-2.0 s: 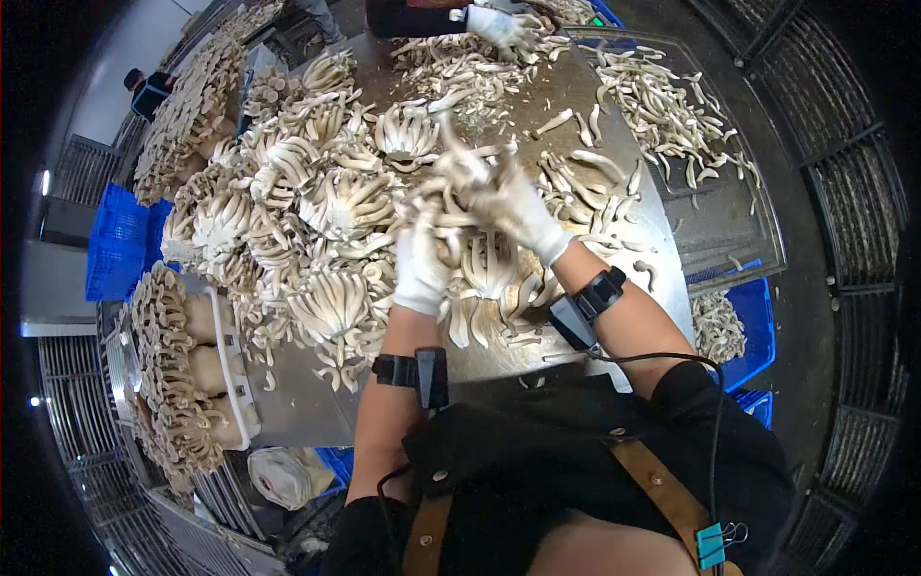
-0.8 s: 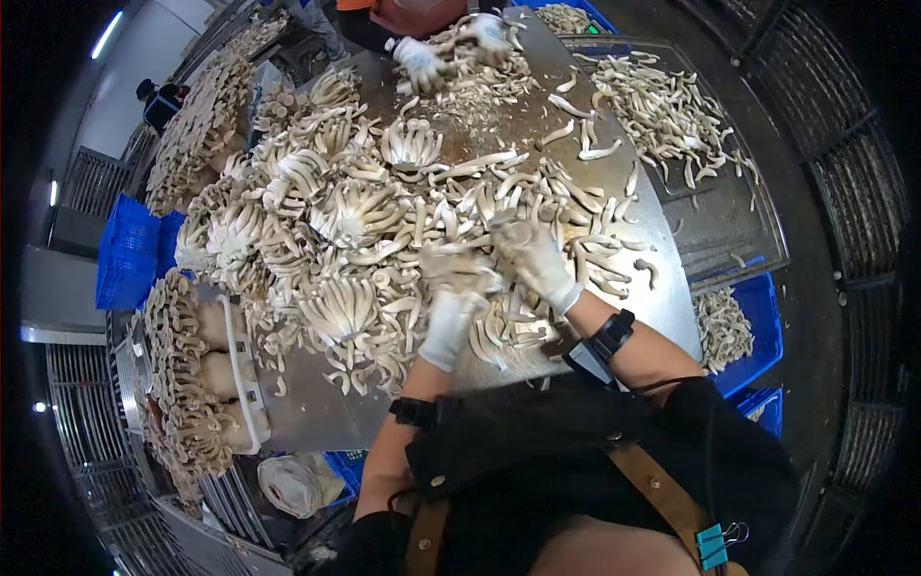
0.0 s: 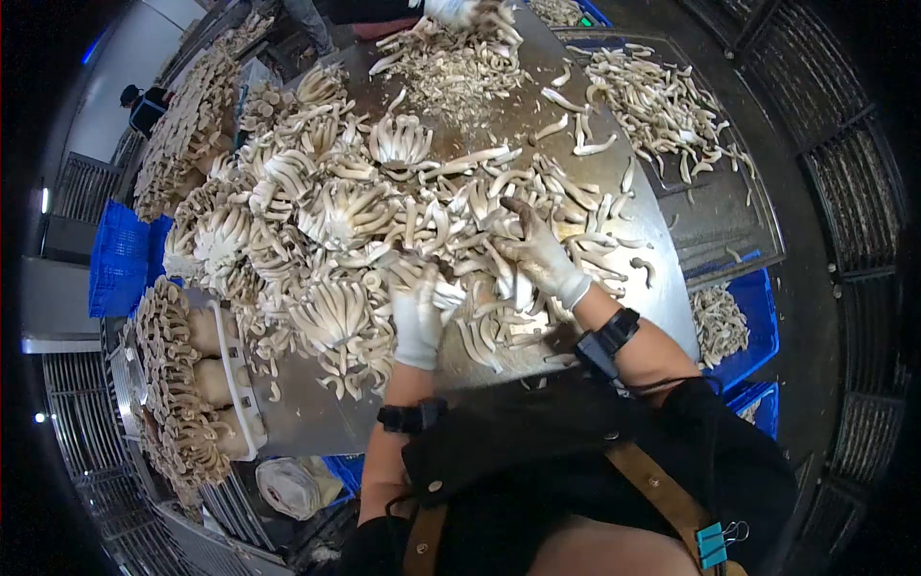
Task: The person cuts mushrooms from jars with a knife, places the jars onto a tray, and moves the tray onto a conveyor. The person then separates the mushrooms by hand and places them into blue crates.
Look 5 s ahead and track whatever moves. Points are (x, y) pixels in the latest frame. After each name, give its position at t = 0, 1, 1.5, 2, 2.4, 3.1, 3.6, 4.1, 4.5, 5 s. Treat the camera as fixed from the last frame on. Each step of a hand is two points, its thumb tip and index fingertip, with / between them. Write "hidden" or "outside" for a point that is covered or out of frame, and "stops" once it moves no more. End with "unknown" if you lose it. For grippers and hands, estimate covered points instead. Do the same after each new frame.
round white mushroom cluster: (400, 141) (400, 141) (400, 141) (400, 141) (400, 141) (400, 141) (400, 141) (400, 141) (397, 132) (411, 100)
left hand: (450, 277)/(451, 276) (434, 379)/(393, 341) (498, 266)/(483, 232) (450, 222)/(476, 216) (471, 231)/(479, 219) (484, 243)/(473, 227) (445, 318)/(412, 272) (504, 226)/(498, 185) (385, 120)/(366, 131) (418, 118)/(409, 100)
right hand: (488, 262)/(494, 212) (534, 233)/(535, 195) (554, 162)/(551, 134) (484, 203)/(479, 170) (493, 237)/(489, 204) (485, 200)/(488, 190) (595, 281)/(613, 224) (532, 199)/(532, 165) (416, 121)/(428, 108) (432, 125)/(431, 122)

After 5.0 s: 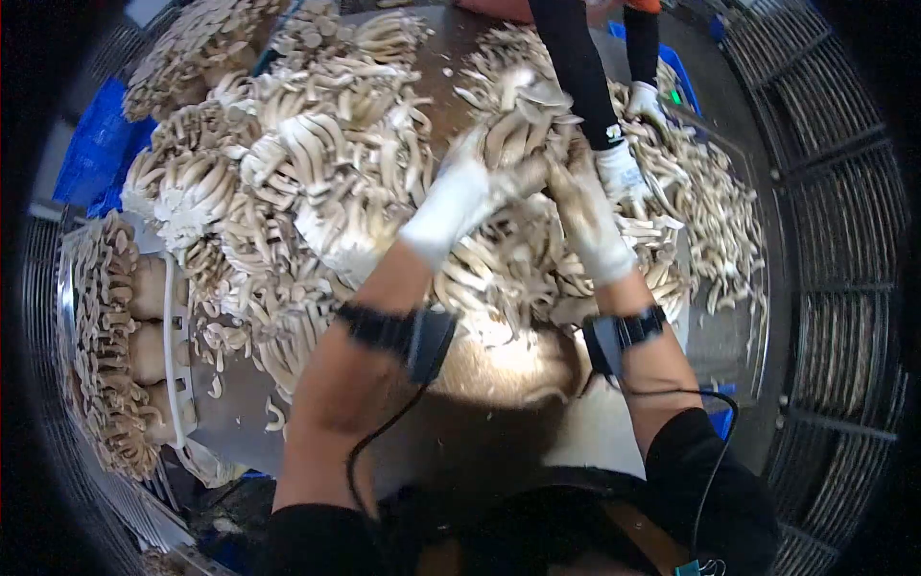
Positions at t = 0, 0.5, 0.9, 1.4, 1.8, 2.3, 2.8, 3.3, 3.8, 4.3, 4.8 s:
round white mushroom cluster: (521, 132) (507, 387) (477, 364) hidden hidden hidden hidden hidden hidden hidden hidden
small brown-capped mushroom cluster: hidden hidden hidden hidden hidden hidden hidden hidden hidden (436, 257) (462, 390)
left hand: (536, 180)/(526, 137) (508, 434)/(505, 406) (448, 419)/(447, 392) (501, 389)/(478, 340) (480, 400)/(484, 383) (461, 411)/(447, 374) (469, 437)/(463, 375) (437, 389)/(450, 387) (526, 388)/(552, 317) (443, 280)/(447, 267) (455, 422)/(447, 374)
right hand: (541, 190)/(530, 174) (526, 397)/(534, 369) (574, 432)/(581, 390) (495, 350)/(509, 309) (553, 383)/(556, 348) (589, 378)/(587, 353) (485, 419)/(495, 384) (463, 396)/(482, 339) (437, 388)/(426, 361) (458, 239)/(482, 217) (456, 431)/(468, 388)

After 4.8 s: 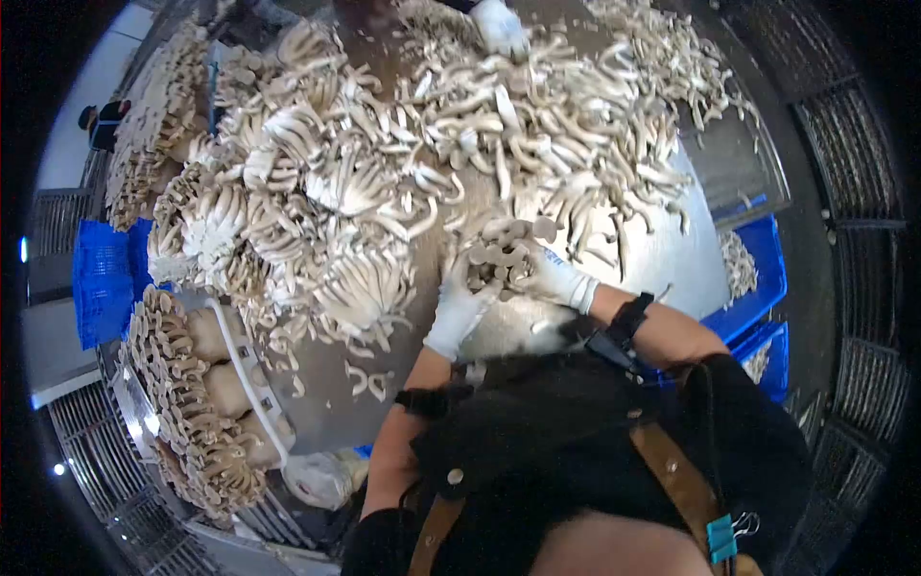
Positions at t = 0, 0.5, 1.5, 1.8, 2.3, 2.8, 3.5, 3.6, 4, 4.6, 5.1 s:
fan-shaped mushroom cluster: (363, 292) (363, 292) (363, 292) (363, 292) (363, 292) (376, 211) (448, 267) (397, 285) (407, 275) hidden hidden
small brown-capped mushroom cluster: (499, 255) (544, 196) hidden hidden hidden hidden hidden hidden hidden hidden hidden
left hand: (505, 283)/(482, 249) (433, 243)/(400, 210) (498, 327)/(492, 296) (522, 245)/(500, 215) (325, 325)/(334, 311) (384, 245)/(375, 214) (440, 283)/(441, 264) (411, 278)/(410, 255) (415, 279)/(389, 246) (413, 291)/(384, 273) (413, 269)/(393, 251)
right hand: (511, 295)/(506, 255) (568, 180)/(569, 141) (534, 182)/(537, 148) (522, 204)/(526, 181) (506, 236)/(501, 220) (359, 228)/(381, 167) (494, 271)/(480, 245) (515, 236)/(500, 209) (547, 194)/(542, 169) (481, 193)/(482, 158) (503, 179)/(512, 154)

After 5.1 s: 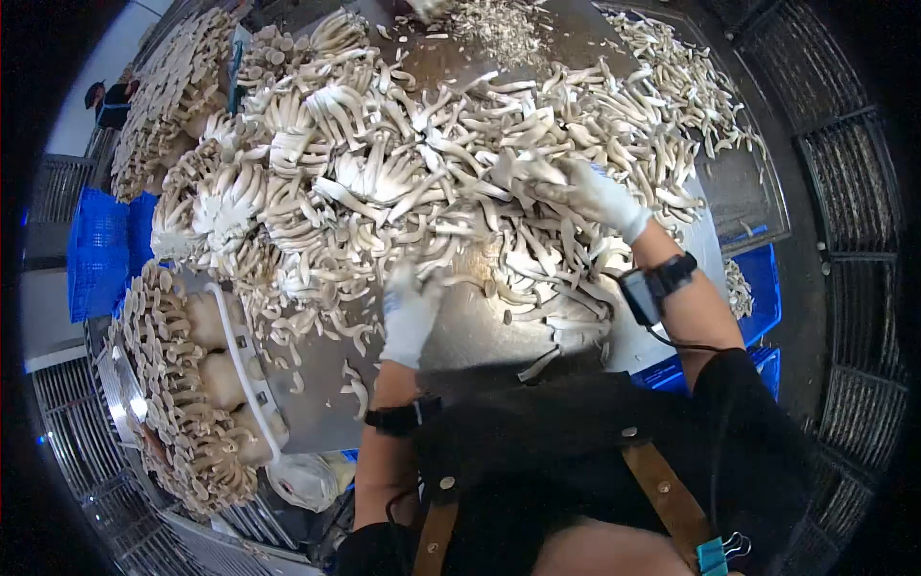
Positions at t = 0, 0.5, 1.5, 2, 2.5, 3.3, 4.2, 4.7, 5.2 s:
large mushroom cluster with white base: (374, 174) (374, 174) (406, 172) (400, 239) (480, 247) (489, 204) hidden hidden hidden
left hand: (438, 269)/(418, 250) (495, 200)/(481, 187) (406, 169)/(370, 160) (413, 282)/(388, 236) (467, 279)/(463, 261) (497, 225)/(486, 198) (518, 299)/(505, 246) (427, 294)/(389, 265) (458, 230)/(433, 228)
right hand: (539, 189)/(545, 166) (596, 189)/(588, 173) (448, 156)/(449, 156) (428, 313)/(442, 175) (500, 231)/(510, 196) (497, 219)/(501, 173) (596, 174)/(596, 139) (588, 258)/(573, 231) (488, 268)/(477, 259)

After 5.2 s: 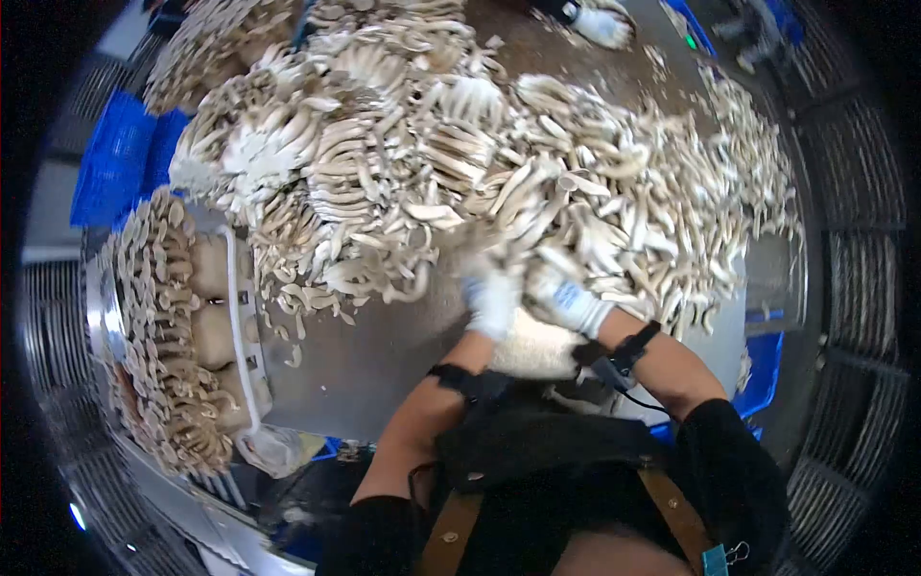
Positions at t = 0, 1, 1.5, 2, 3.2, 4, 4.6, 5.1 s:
compact mushroom cluster: (458, 153) (443, 168) (558, 321) hidden hidden hidden hidden hidden
left hand: (516, 247)/(489, 237) (443, 221)/(437, 183) (553, 347)/(557, 310) (444, 289)/(426, 262) (464, 317)/(422, 269) (469, 276)/(464, 250) (497, 264)/(477, 221) (351, 296)/(341, 278)
right hand: (533, 293)/(525, 280) (458, 239)/(456, 175) (593, 310)/(589, 275) (656, 251)/(672, 219) (497, 236)/(497, 215) (548, 262)/(540, 242) (724, 361)/(745, 348) (504, 411)/(484, 406)

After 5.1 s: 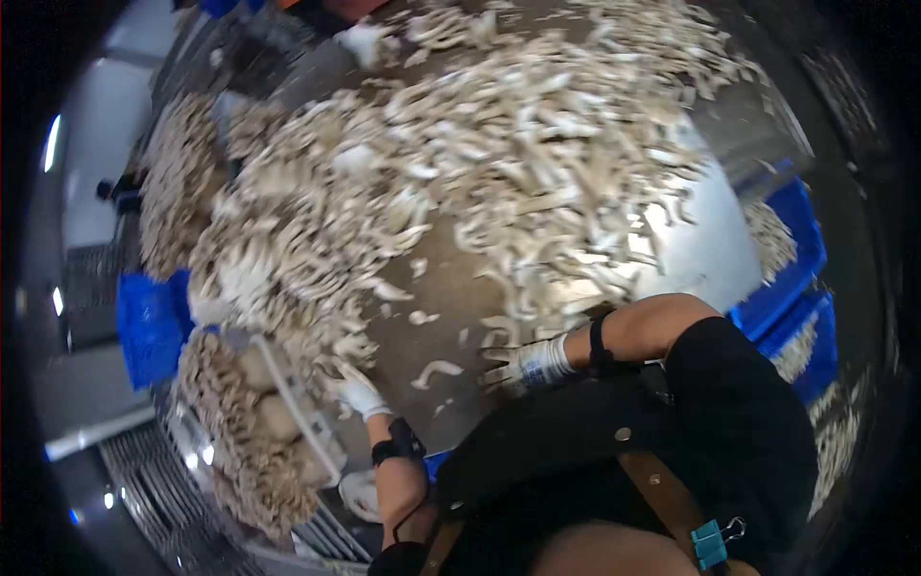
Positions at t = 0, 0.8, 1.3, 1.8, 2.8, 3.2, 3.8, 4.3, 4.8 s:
wide mushroom cluster with curved stems: (309, 274) (308, 259) (331, 253) (283, 225) (444, 312) (453, 319) (445, 347) hidden hidden
left hand: (345, 347)/(336, 337) (291, 285)/(289, 275) (307, 236)/(294, 240) (286, 284)/(265, 243) (467, 327)/(465, 305) (467, 335)/(461, 315) (448, 342)/(427, 317) (475, 318)/(452, 293) (469, 284)/(441, 262)
right hand: (511, 390)/(490, 392) (368, 296)/(364, 279) (350, 224)/(343, 240) (338, 265)/(291, 228) (484, 299)/(473, 268) (491, 319)/(484, 293) (518, 271)/(511, 253) (485, 296)/(488, 276) (492, 290)/(493, 260)

